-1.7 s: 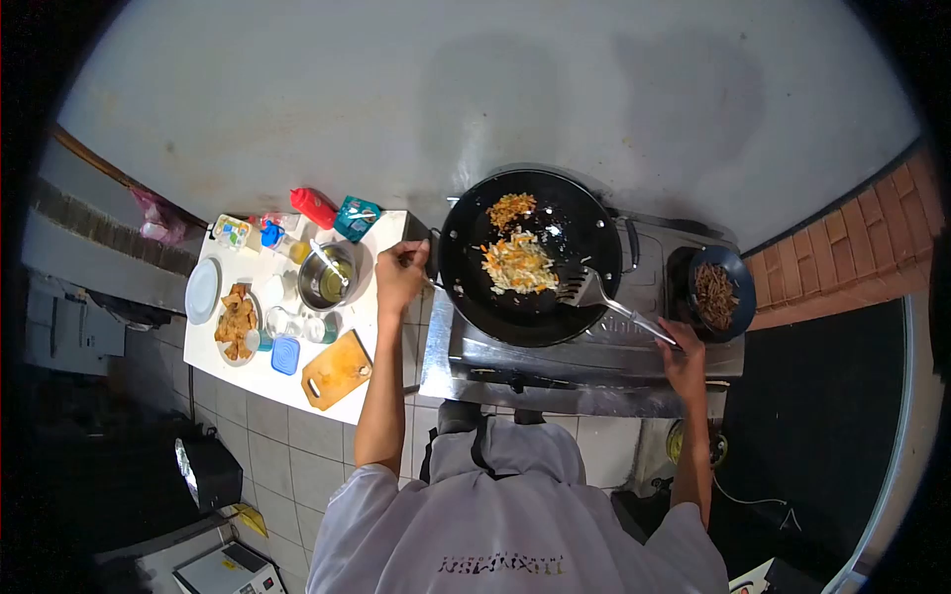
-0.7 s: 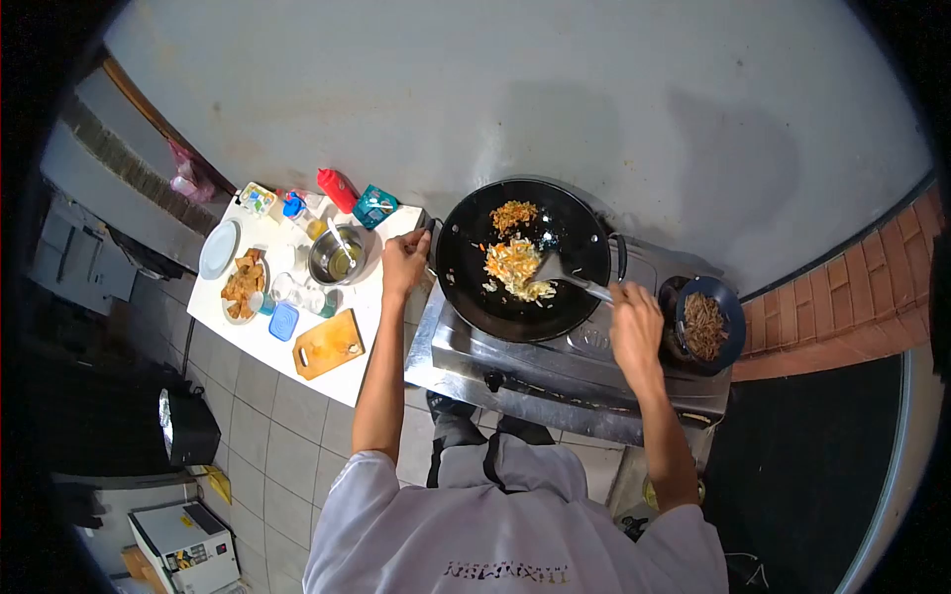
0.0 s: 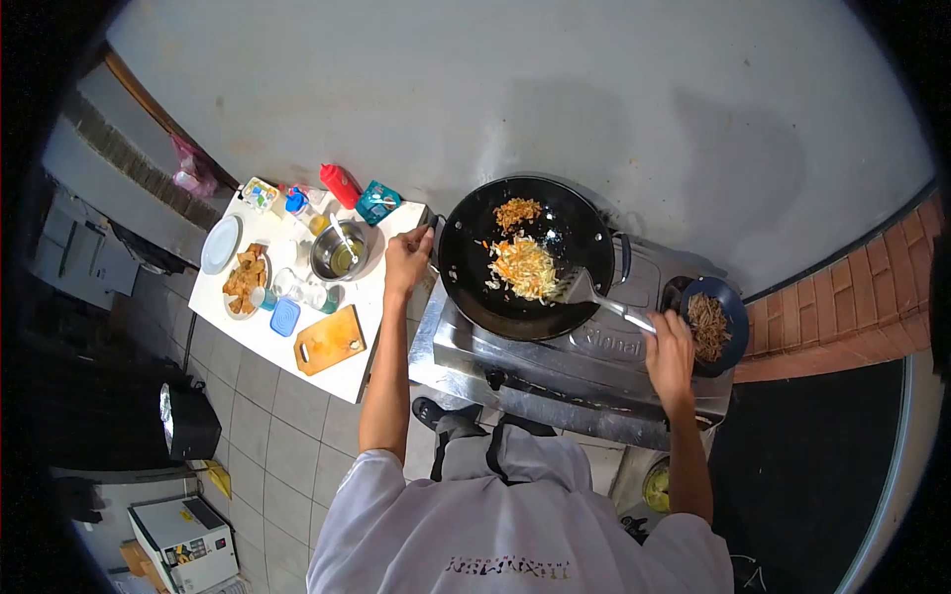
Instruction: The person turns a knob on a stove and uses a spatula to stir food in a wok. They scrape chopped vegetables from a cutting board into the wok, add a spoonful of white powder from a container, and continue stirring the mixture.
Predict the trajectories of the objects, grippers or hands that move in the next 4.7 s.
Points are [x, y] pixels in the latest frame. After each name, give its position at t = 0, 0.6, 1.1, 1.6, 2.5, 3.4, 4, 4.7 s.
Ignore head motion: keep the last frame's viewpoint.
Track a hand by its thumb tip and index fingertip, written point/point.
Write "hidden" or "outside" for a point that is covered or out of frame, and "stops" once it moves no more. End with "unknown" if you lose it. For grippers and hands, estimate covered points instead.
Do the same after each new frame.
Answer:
slotted metal spatula: [605, 301] [606, 324] [594, 316] stops
small jar of white powder: [322, 297] [322, 297] [322, 297] [322, 297] [321, 303] [372, 297] [419, 295] [436, 299]
white plastic measuring spoon: hidden hidden hidden hidden [312, 297] [365, 294] [423, 291] [446, 301]
left hand: [431, 227]/[424, 222] [426, 232]/[426, 227] [383, 297]/[397, 317] [311, 340]/[310, 332] [330, 307]/[315, 290] [394, 312]/[360, 277] [440, 303]/[403, 273] [462, 312]/[420, 279]
right hand: [648, 330]/[651, 314] [628, 357]/[638, 342] [447, 375]/[462, 376] [324, 304]/[327, 300] [314, 293]/[319, 292] [372, 302]/[372, 293] [435, 298]/[435, 290] [457, 306]/[454, 302]

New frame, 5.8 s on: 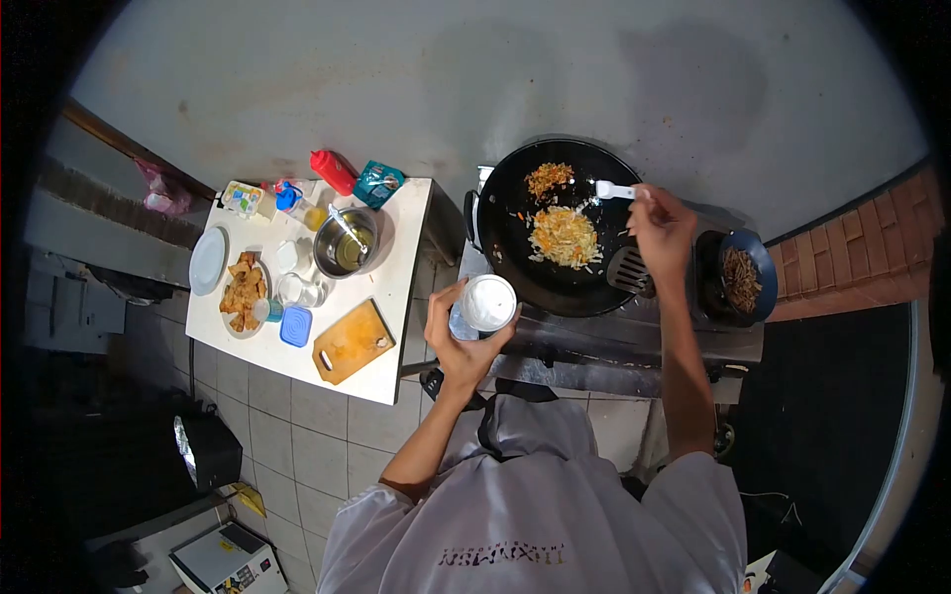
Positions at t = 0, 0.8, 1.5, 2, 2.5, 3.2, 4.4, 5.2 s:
small jar of white powder: [486, 303] [498, 300] [507, 306] [511, 310] [511, 306] [498, 299] [416, 318] [324, 299]
white plastic measuring spoon: [615, 190] [524, 306] [521, 306] [535, 312] [529, 312] [597, 207] [432, 307] hidden
left hand: [512, 311]/[467, 280] [523, 308]/[480, 277] [532, 308]/[488, 285] [529, 319]/[491, 287] [528, 315]/[490, 282] [519, 307]/[477, 279] [451, 321]/[412, 300] [349, 296]/[327, 286]
right hand: [631, 191]/[625, 195] [547, 307]/[547, 298] [537, 309]/[532, 305] [554, 304]/[548, 299] [551, 302]/[542, 299] [630, 204]/[620, 203] [440, 307]/[440, 295] [424, 309]/[427, 309]

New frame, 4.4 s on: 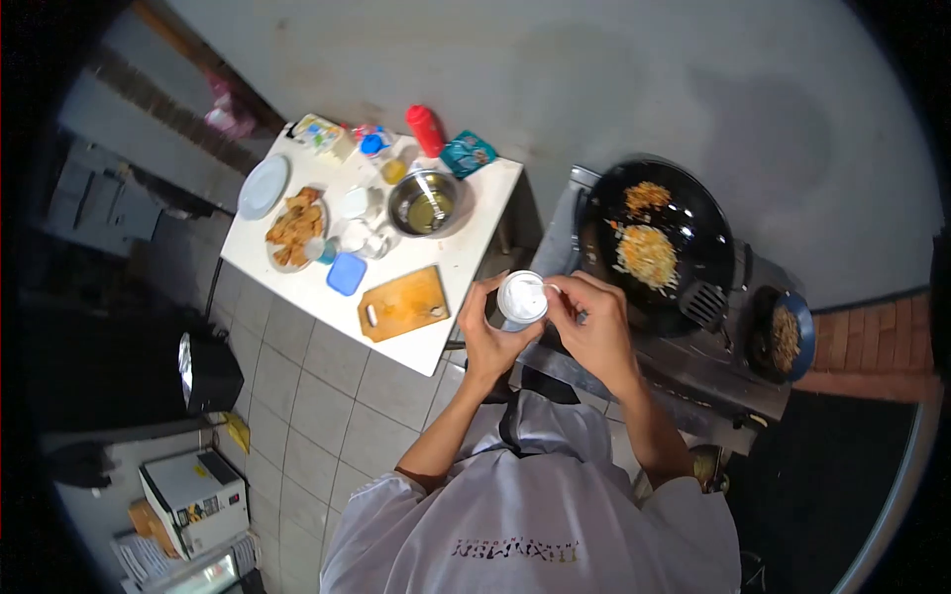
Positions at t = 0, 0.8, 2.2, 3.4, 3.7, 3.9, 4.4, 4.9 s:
slotted metal spatula: [718, 319] [718, 319] [716, 323] [685, 287] [682, 241] [687, 257] [692, 237] [670, 240]
small jar of white powder: [522, 297] [388, 253] [410, 252] stops
left hand: [540, 308]/[507, 278] [415, 257]/[394, 241] [575, 208]/[568, 202] stops
right hand: [549, 292]/[551, 280] [519, 289]/[520, 290] [730, 368]/[737, 355] [690, 317]/[692, 300] [685, 272]/[688, 258] [698, 290]/[699, 268] [699, 264]/[700, 248] [680, 274]/[678, 262]

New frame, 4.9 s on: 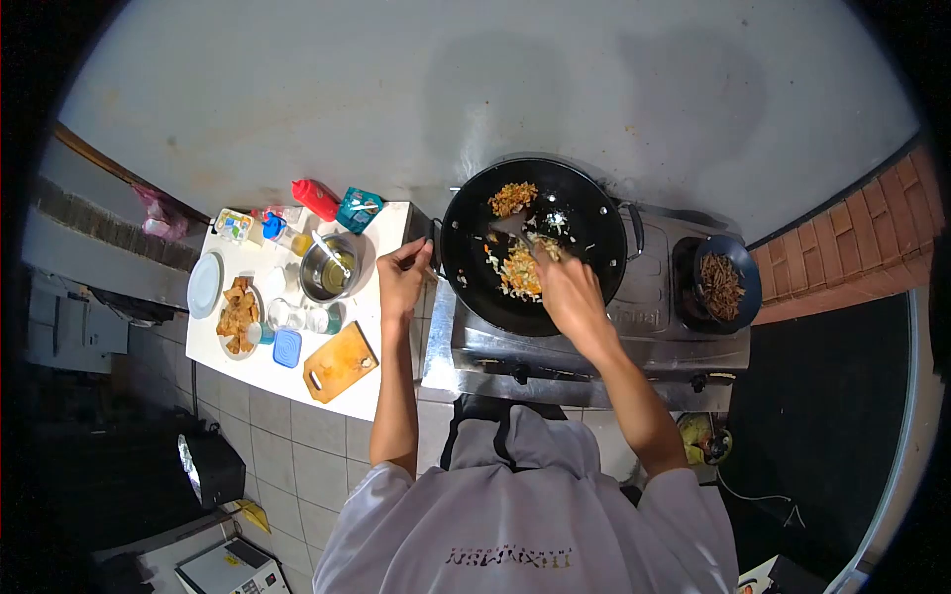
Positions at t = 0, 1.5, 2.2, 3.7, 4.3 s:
slotted metal spatula: [525, 238] [531, 245] [542, 252] [555, 241] [558, 233]
pile of chopped cabbage and carrot: [525, 269] [512, 248] [519, 236] [513, 239] [507, 246]
right hand: [549, 267]/[546, 255] [532, 234]/[544, 231] [549, 255]/[560, 241] [566, 235]/[577, 229] [566, 196]/[577, 210]

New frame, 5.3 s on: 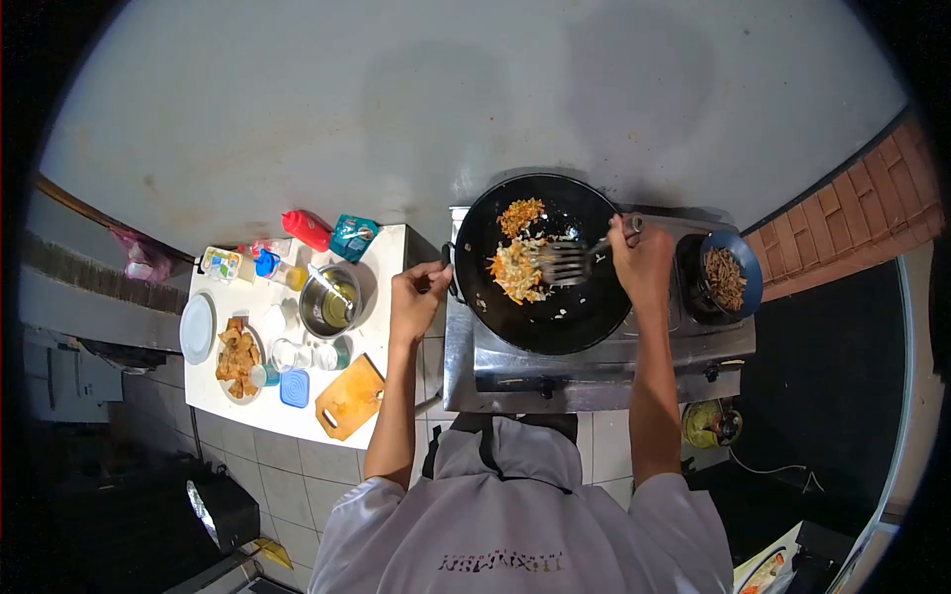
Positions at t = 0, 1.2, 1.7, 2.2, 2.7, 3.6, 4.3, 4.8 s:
slotted metal spatula: [587, 254] [563, 245] [614, 261] [581, 236] [565, 237] [562, 248] [566, 254] [609, 237]
pile of chopped cabbage and carrot: [519, 270] [553, 279] [550, 266] [526, 272] [530, 273] [524, 269] [542, 263] [548, 261]
right hand: [609, 215]/[619, 237] [572, 211]/[583, 224] [624, 219]/[635, 228] [613, 209]/[620, 223] [567, 217]/[577, 214] [578, 220]/[587, 234] [574, 235]/[584, 242] [615, 214]/[624, 224]

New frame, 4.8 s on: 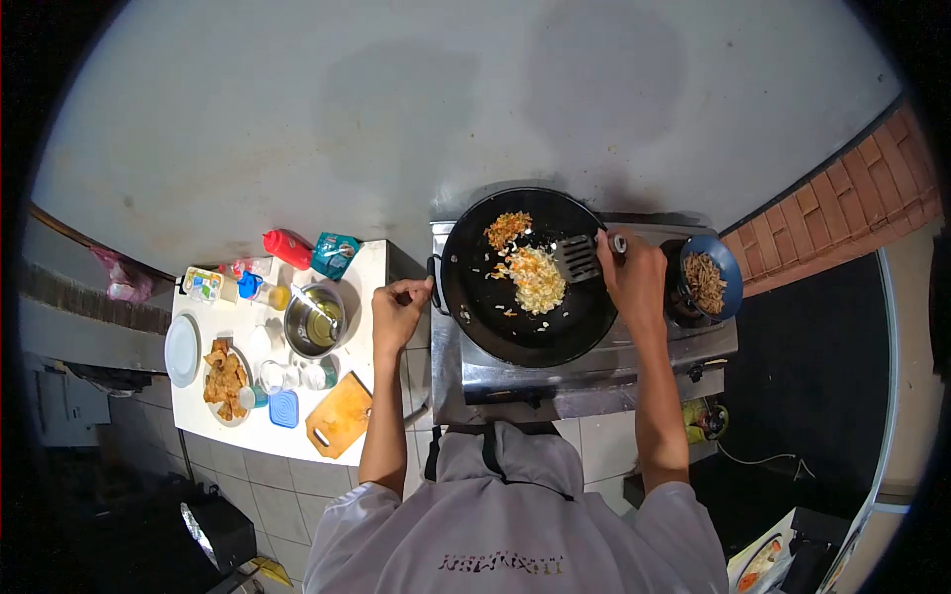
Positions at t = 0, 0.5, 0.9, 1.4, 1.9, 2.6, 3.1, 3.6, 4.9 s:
slotted metal spatula: [593, 254] [542, 279] [560, 278] [578, 249] [545, 281] [538, 285] [563, 276] [535, 254] [574, 252]
pile of chopped cabbage and carrot: [533, 279] [515, 286] [532, 281] [547, 282] [514, 297] [514, 300] [537, 294] [540, 295] [535, 288]
right hand: [599, 232]/[607, 240] [551, 263]/[558, 266] [569, 257]/[574, 262] [590, 223]/[598, 231] [559, 251]/[570, 257] [550, 255]/[560, 265] [579, 254]/[582, 256] [545, 214]/[558, 228] [583, 218]/[594, 228]

